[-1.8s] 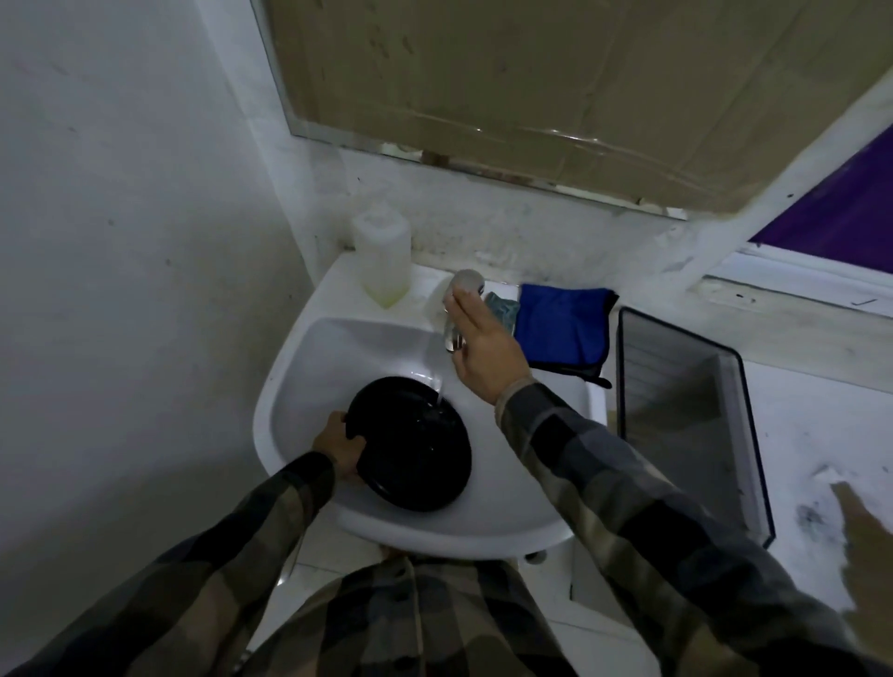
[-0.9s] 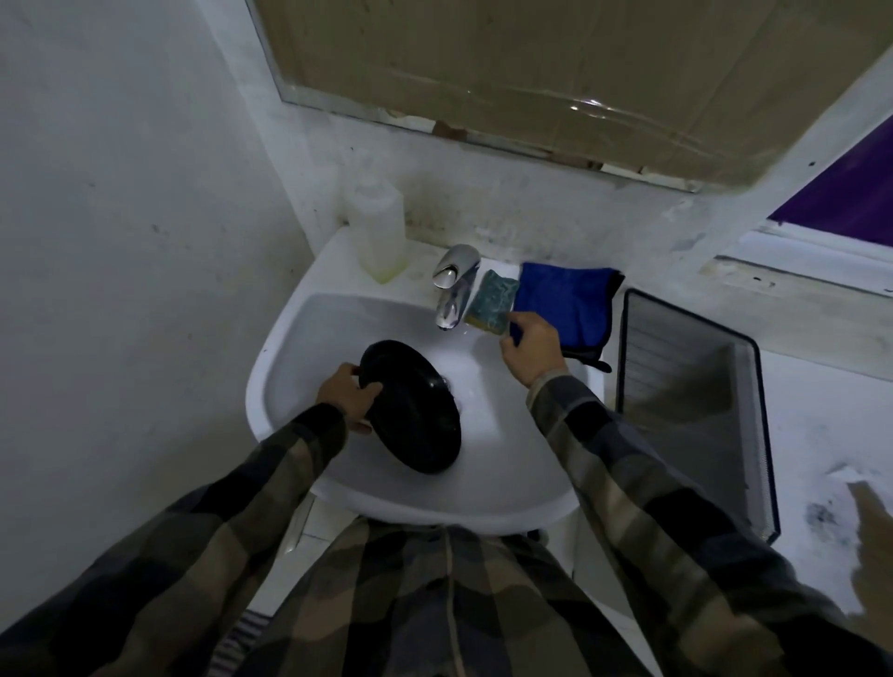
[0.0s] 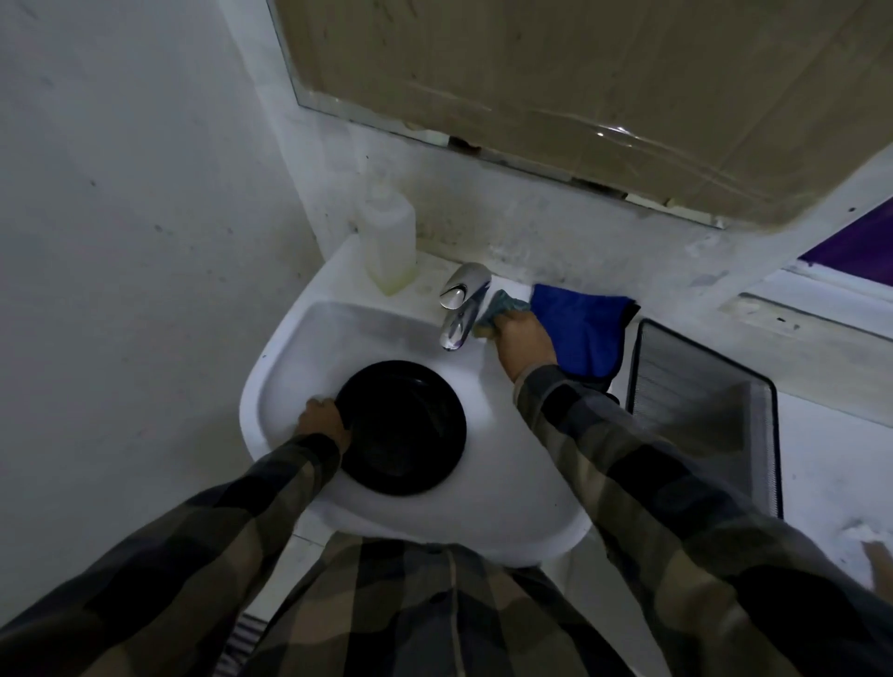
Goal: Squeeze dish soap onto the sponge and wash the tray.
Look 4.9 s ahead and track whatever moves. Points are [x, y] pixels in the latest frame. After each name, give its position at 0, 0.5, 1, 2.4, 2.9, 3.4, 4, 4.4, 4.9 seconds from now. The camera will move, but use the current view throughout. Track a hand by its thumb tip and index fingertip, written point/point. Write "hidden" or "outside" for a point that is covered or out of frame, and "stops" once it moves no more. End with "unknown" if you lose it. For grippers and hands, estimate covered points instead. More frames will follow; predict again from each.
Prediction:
yellow and green sponge: [500, 313] [518, 311] [548, 319] [404, 215] [399, 186] [412, 189] [405, 187] stops
left hand: [347, 431]/[327, 407] [376, 399]/[362, 377] [453, 332]/[460, 311] [383, 142]/[381, 163] [399, 151]/[406, 159] [403, 157]/[402, 179] [395, 165]/[392, 189] stops
right hand: [510, 329]/[500, 322] [539, 312]/[531, 311] [575, 313]/[560, 309] [432, 186]/[428, 207] [433, 161]/[418, 185] [444, 179]/[433, 194] [436, 182]/[430, 195] [439, 184]/[429, 197] [433, 186]/[420, 199]

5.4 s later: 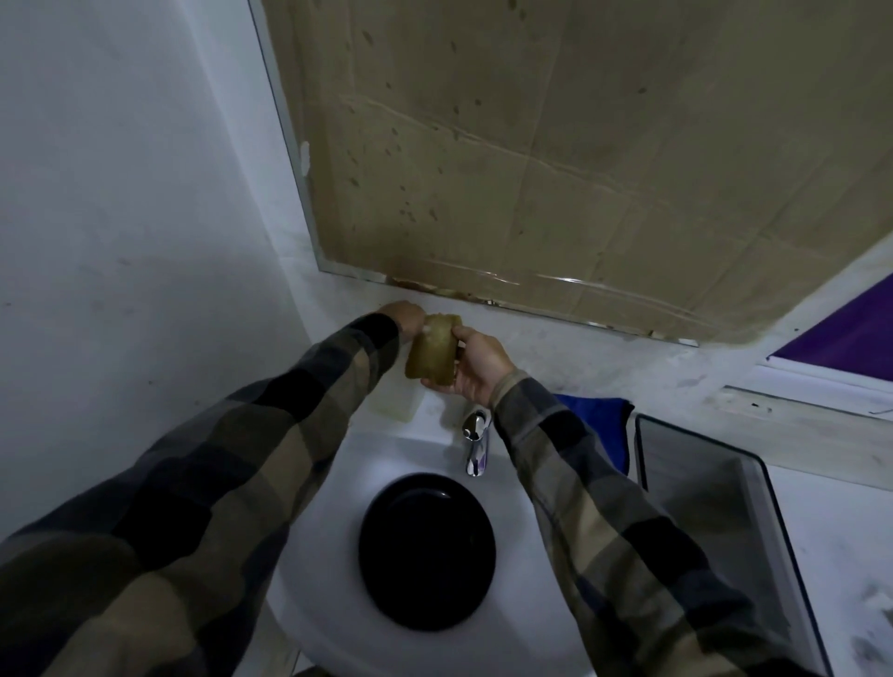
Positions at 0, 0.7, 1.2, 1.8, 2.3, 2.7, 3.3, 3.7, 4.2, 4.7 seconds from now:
left hand: [412, 320]/[410, 343] [414, 316]/[411, 334] [413, 310]/[410, 332] [414, 318]/[404, 337] [410, 290]/[424, 308] [413, 319]/[419, 332] [418, 329]/[432, 346] [415, 314]/[413, 325] [412, 310]/[405, 313] [415, 312]/[407, 325]
right hand: [451, 330]/[439, 337] [448, 335]/[436, 342] [452, 331]/[441, 337] [448, 330]/[427, 316] [455, 334]/[445, 326] [404, 386]/[443, 354] [406, 381]/[439, 349] [417, 388]/[435, 338] [420, 394]/[434, 340] [429, 387]/[441, 333]

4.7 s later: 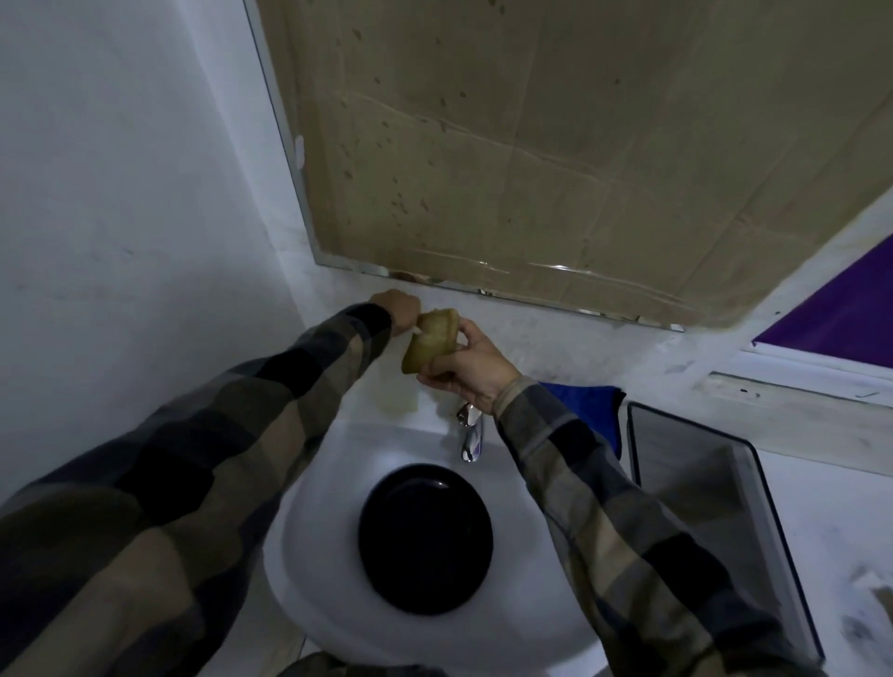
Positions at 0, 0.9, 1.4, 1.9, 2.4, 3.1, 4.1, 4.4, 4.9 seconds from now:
round black tray: [426, 539] [426, 539] [426, 539] [426, 539] [425, 537] [430, 534] [418, 531] [420, 554] [471, 566]
yellow and green sponge: [430, 341] [429, 346] [429, 346] [435, 370] [473, 470] [484, 496] [518, 496] [519, 500] [509, 456]
left hand: [409, 303]/[402, 316] [401, 312]/[394, 327] [400, 317]/[398, 330] [359, 264]/[369, 282] [369, 513]/[365, 515] [394, 518]/[381, 521] [376, 528]/[376, 495] [367, 546]/[374, 512] [403, 574]/[415, 562]
right hand: [422, 374]/[434, 323] [424, 370]/[433, 325] [421, 363]/[430, 318] [436, 395]/[433, 345] [479, 490]/[466, 446] [489, 482]/[483, 469] [516, 472]/[507, 472] [520, 463]/[510, 472] [499, 428]/[494, 460]

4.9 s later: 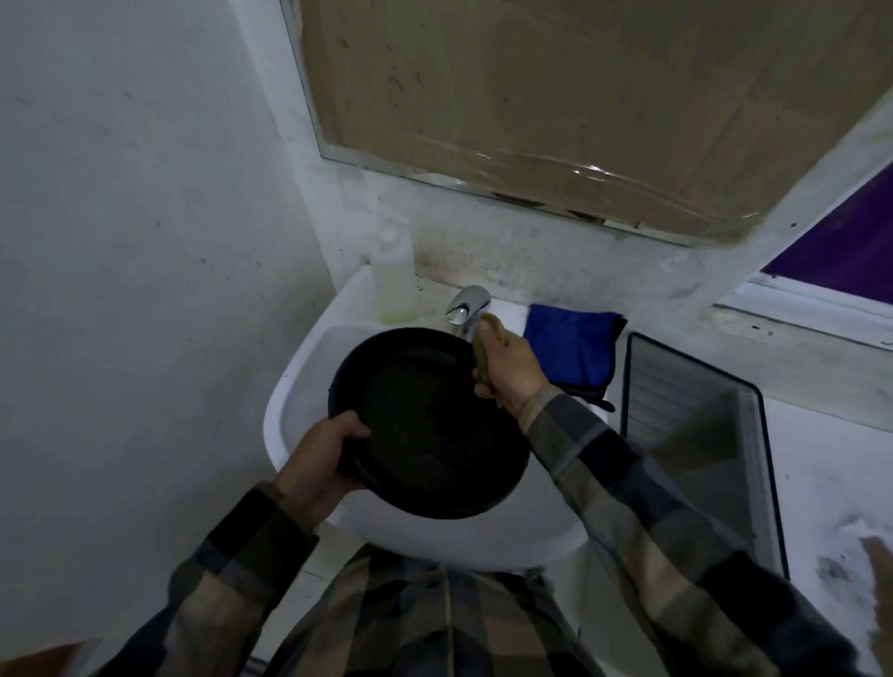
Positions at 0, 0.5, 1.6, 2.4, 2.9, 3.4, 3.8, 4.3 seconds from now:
round black tray: [430, 422] [461, 389] [411, 337] [386, 380] [361, 416] [394, 433] [398, 428] [421, 433]
yellow and green sponge: [487, 346] hidden [415, 385] [353, 417] [386, 391] [362, 397] [422, 435] [392, 380]
left hand: [372, 431]/[384, 423] [377, 353]/[403, 339] [341, 313]/[366, 303] [311, 356]/[347, 348] [298, 386]/[328, 373] [334, 397]/[347, 391] [322, 406]/[340, 398] [345, 401]/[358, 394]
right hand: [480, 319]/[472, 348] [402, 396]/[389, 354] [419, 382]/[424, 364] [372, 417]/[357, 400] [375, 394]/[390, 390] [370, 413]/[366, 388] [425, 428]/[437, 437] [403, 379]/[403, 372]

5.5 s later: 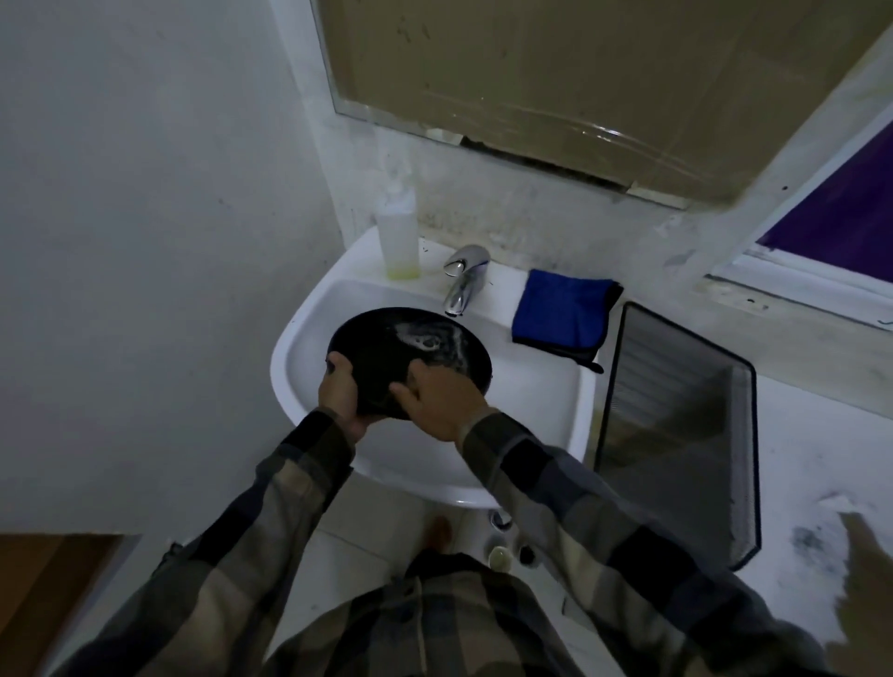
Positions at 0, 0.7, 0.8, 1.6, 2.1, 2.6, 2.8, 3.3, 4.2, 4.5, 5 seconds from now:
round black tray: [409, 363] [392, 349] [401, 352] [411, 361] [410, 368] [384, 352] [391, 350] [388, 343] [385, 353] [398, 354] [397, 378]
yellow and green sponge: hidden [382, 376] [363, 367] [362, 365] [445, 343] [357, 380] [365, 390] [370, 368] [381, 382] [359, 354] [431, 357]
left hand: [333, 348]/[366, 355] [318, 325]/[349, 335] [330, 325]/[356, 333] [343, 331]/[363, 335] [342, 341]/[362, 339] [317, 325]/[343, 333] [323, 322]/[347, 331] [327, 317]/[343, 324] [314, 327]/[336, 333] [330, 330]/[357, 340] [325, 345]/[346, 345]
right hand: [388, 383]/[414, 392] [391, 384]/[376, 364] [378, 373]/[370, 362] [367, 370]/[359, 364] [449, 359]/[450, 352] [343, 400]/[368, 383] [354, 401]/[374, 390] [384, 370]/[378, 361] [393, 396]/[390, 399] [343, 397]/[336, 365] [400, 388]/[427, 355]

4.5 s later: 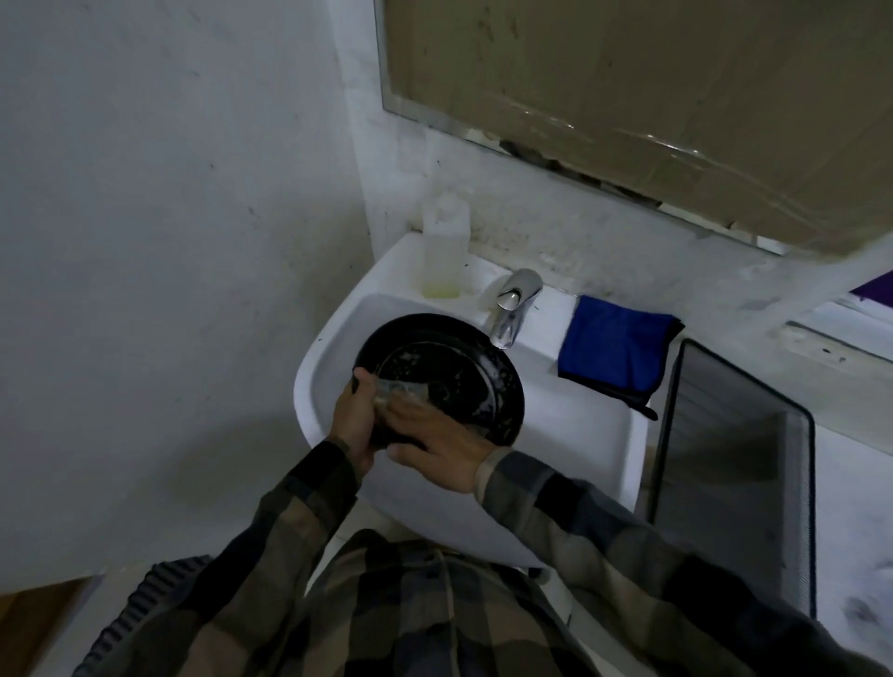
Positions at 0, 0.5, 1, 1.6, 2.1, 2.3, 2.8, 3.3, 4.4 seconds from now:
round black tray: [438, 389] [436, 416] [451, 401] [424, 405] [423, 411] [417, 412] [415, 412] [429, 407] [411, 373]
yellow and green sponge: [400, 395] [478, 400] [394, 389] [415, 457] [468, 392] [454, 465] [464, 393] [414, 365] [403, 413]
left hand: [366, 362]/[392, 369] [361, 378]/[379, 374] [380, 377]/[401, 382] [354, 382]/[374, 383] [352, 382]/[373, 379] [343, 378]/[364, 378] [345, 380]/[363, 377] [349, 378]/[371, 376] [347, 345]/[358, 343]
right hand: [384, 448]/[372, 404] [448, 441]/[469, 391] [366, 445]/[373, 379] [396, 519]/[397, 457] [438, 425]/[462, 388] [440, 505]/[441, 464] [435, 432]/[454, 390] [402, 402]/[399, 374] [402, 426]/[404, 435]

